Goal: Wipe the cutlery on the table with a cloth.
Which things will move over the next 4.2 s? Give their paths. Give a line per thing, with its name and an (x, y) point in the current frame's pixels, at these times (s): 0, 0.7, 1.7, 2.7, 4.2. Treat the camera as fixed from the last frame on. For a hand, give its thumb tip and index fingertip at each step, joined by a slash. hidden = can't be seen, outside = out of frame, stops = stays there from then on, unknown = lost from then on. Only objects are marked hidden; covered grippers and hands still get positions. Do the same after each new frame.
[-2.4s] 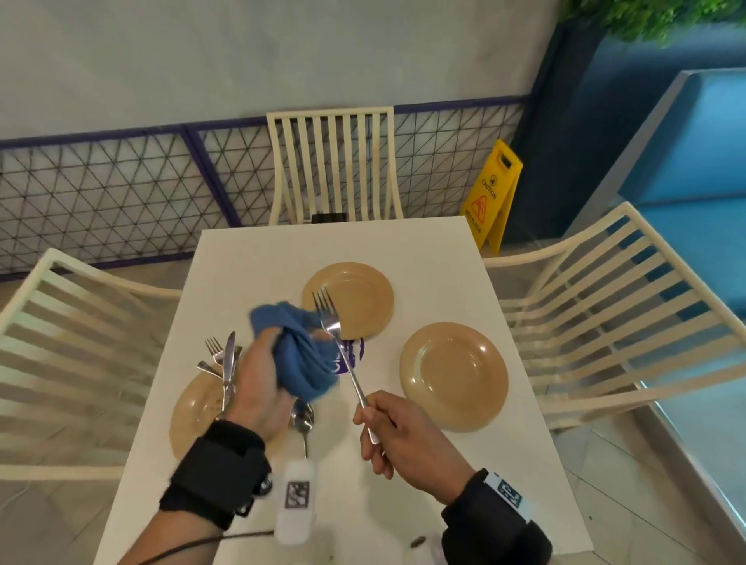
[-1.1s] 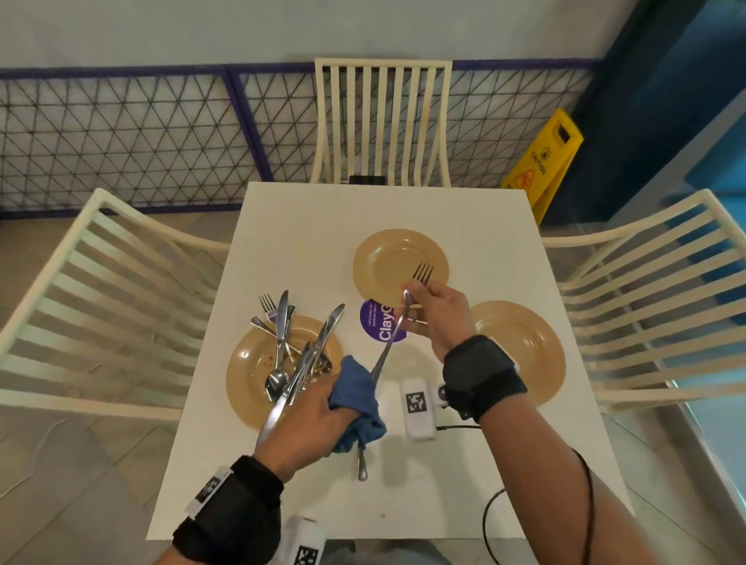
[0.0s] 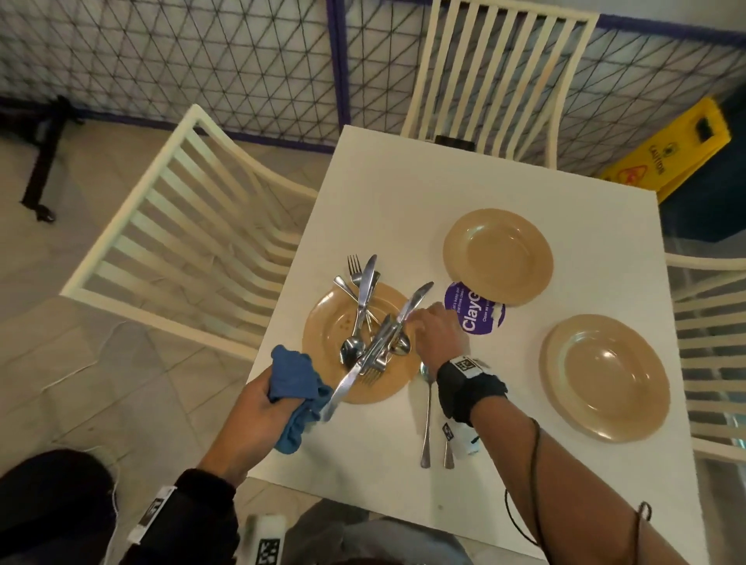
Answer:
blue cloth: (298, 391) (288, 390) (492, 360) (557, 332) (567, 416)
silver fork: (388, 353) (400, 354) (487, 344) (561, 323) (567, 355)
left hand: (306, 397)/(310, 376) (296, 394)/(299, 371) (498, 352)/(511, 341) (550, 326)/(567, 330) (571, 408)/(580, 406)
right hand: (417, 330)/(411, 319) (428, 343)/(407, 318) (499, 379)/(491, 391) (594, 368)/(584, 389) (608, 326)/(592, 326)

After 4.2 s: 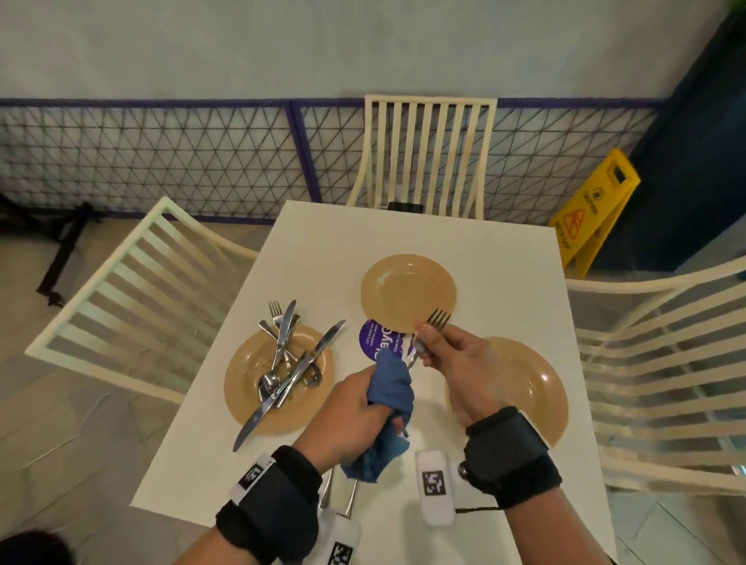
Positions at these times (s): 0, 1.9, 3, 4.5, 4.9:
blue cloth: (387, 408) (181, 371) (310, 350) (313, 330) (314, 328)
silver fork: (410, 361) (343, 465) stops
silver table knife: (311, 356) (309, 354) (316, 309) stops
left hand: (391, 401)/(399, 398) (195, 374)/(202, 363) (317, 334)/(322, 332) (305, 299)/(313, 290) (306, 295)/(312, 291)
right hand: (423, 328)/(415, 331) (339, 324)/(335, 322) (334, 263)/(331, 265) (348, 356)/(343, 382) (354, 360)/(351, 385)

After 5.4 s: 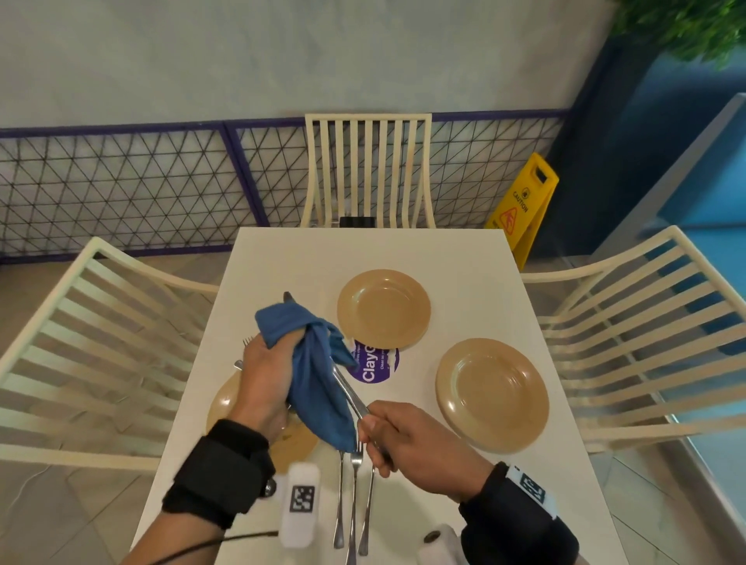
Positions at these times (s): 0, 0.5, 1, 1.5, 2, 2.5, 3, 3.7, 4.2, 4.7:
blue cloth: (311, 367) (307, 344) (333, 377) (277, 321) (304, 374) (347, 379) (373, 403) (305, 421) (239, 422) (167, 438)
silver table knife: (333, 370) (335, 368) (339, 359) (325, 385) (322, 358) (357, 381) (399, 355) (414, 383) (393, 453) (377, 483)
left hand: (301, 325)/(313, 326) (298, 319)/(314, 323) (337, 363)/(344, 362) (271, 299)/(282, 298) (307, 348)/(327, 350) (362, 375)/(364, 377) (379, 412)/(377, 423) (313, 430)/(314, 427) (248, 420)/(244, 410) (176, 438)/(171, 411)
right hand: (365, 416)/(363, 443) (367, 414)/(367, 443) (372, 401)/(362, 395) (367, 463)/(356, 471) (353, 439)/(339, 445) (359, 333)/(354, 350) (414, 317)/(401, 324) (432, 357)/(421, 363) (395, 423)/(397, 438) (329, 420)/(324, 413)

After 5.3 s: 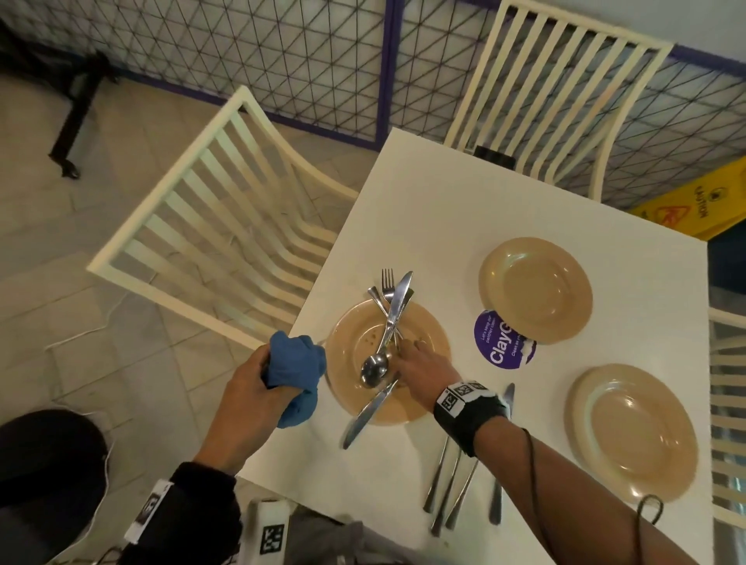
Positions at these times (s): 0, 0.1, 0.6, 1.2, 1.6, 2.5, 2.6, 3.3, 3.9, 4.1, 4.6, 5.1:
blue cloth: (295, 373) (295, 373) (282, 370) (461, 331) (497, 311) (507, 316) (503, 337) (539, 385) (585, 456) (576, 460) (455, 438) (385, 423)
silver table knife: (380, 398) (380, 395) (415, 343) (482, 352) (537, 372) (551, 326) (560, 318) (634, 356) (735, 439) outside (570, 472) (514, 464)
left hand: (304, 370)/(301, 367) (298, 370)/(303, 361) (278, 362)/(284, 345) (463, 306)/(461, 289) (505, 290)/(497, 273) (506, 312)/(527, 300) (501, 330)/(521, 321) (546, 381)/(556, 387) (583, 428)/(610, 448) (584, 440)/(603, 445) (456, 421)/(468, 412) (387, 412)/(396, 402)
right hand: (403, 378)/(389, 358) (405, 378)/(390, 358) (414, 354)/(409, 346) (469, 364)/(469, 379) (508, 377)/(521, 404) (562, 248)/(540, 253) (574, 240)/(554, 250) (647, 286)/(625, 287) (734, 371)/(706, 363) (728, 384)/(710, 382) (573, 418)/(567, 426) (524, 423)/(518, 424)

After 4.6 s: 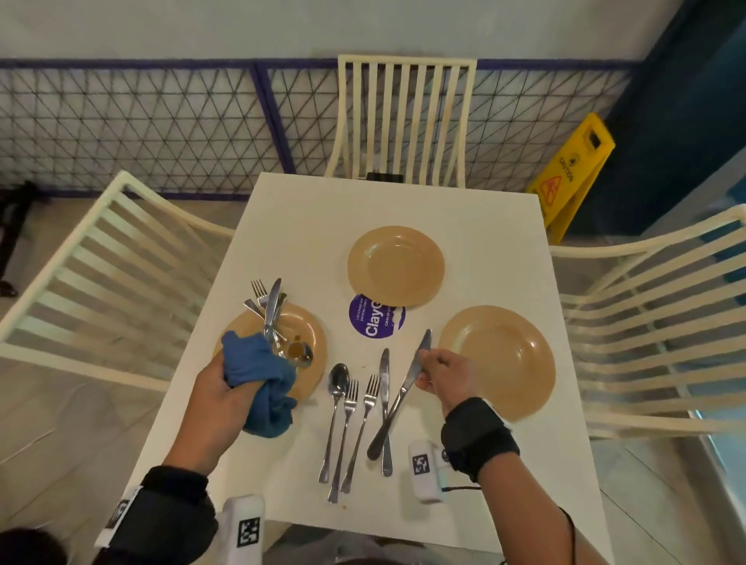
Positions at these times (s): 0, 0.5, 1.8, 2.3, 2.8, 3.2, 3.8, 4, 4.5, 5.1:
blue cloth: (260, 379) (210, 387) (171, 363) (213, 353) (256, 342) (253, 289) (289, 293) (290, 289) (272, 288) (303, 322)
silver table knife: (401, 394) (383, 412) (385, 406) stops
silver spoon: (264, 343) (264, 343) (260, 346) (273, 332) (249, 322) (289, 326) (305, 329) (309, 325) (298, 324) (301, 335)
left hand: (262, 366)/(266, 354) (214, 379)/(216, 367) (184, 359)/(183, 348) unknown
right hand: (421, 356)/(416, 365) (404, 380)/(398, 383) (288, 332)/(276, 327) (294, 339)/(289, 332) (275, 349)/(266, 349) (304, 348)/(300, 348) (311, 340)/(313, 346) (312, 338)/(312, 341) (310, 344)/(308, 347) (337, 291)/(332, 298)

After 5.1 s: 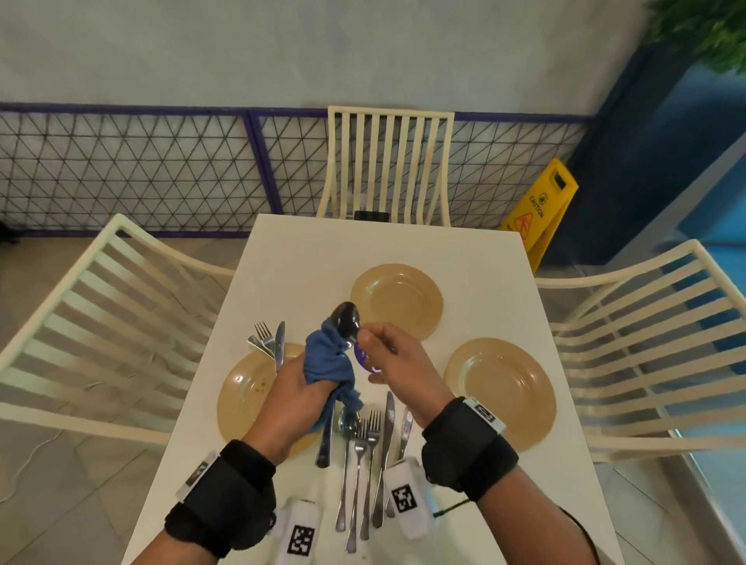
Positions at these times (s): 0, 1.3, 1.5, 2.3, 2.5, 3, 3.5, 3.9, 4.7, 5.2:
blue cloth: (331, 365) (338, 425) (301, 396) (214, 412) (209, 411) (210, 412) (209, 417) (203, 386) (322, 320) (364, 327)
silver spoon: (336, 379) (424, 381) (399, 421) (374, 446) stops
silver table knife: (280, 353) (280, 353) (280, 353) (280, 353) (280, 353) (275, 374) (268, 376) (279, 371) (339, 367) (369, 365)
left hand: (335, 371)/(340, 381) (339, 428)/(351, 413) (305, 415)/(313, 400) (219, 417)/(218, 395) (211, 412)/(215, 401) (206, 429)/(209, 388) (205, 426)/(204, 382) (194, 406)/(209, 377) (327, 326)/(330, 322) (354, 315)/(361, 311)
right hand: (363, 333)/(357, 340) (466, 352)/(456, 354) (430, 391)/(423, 396) (358, 386)/(359, 386) (291, 399)/(295, 407) (272, 407)/(280, 411) (274, 415)/(280, 412) (280, 401)/(281, 410) (347, 403)/(346, 421) (384, 401)/(372, 417)

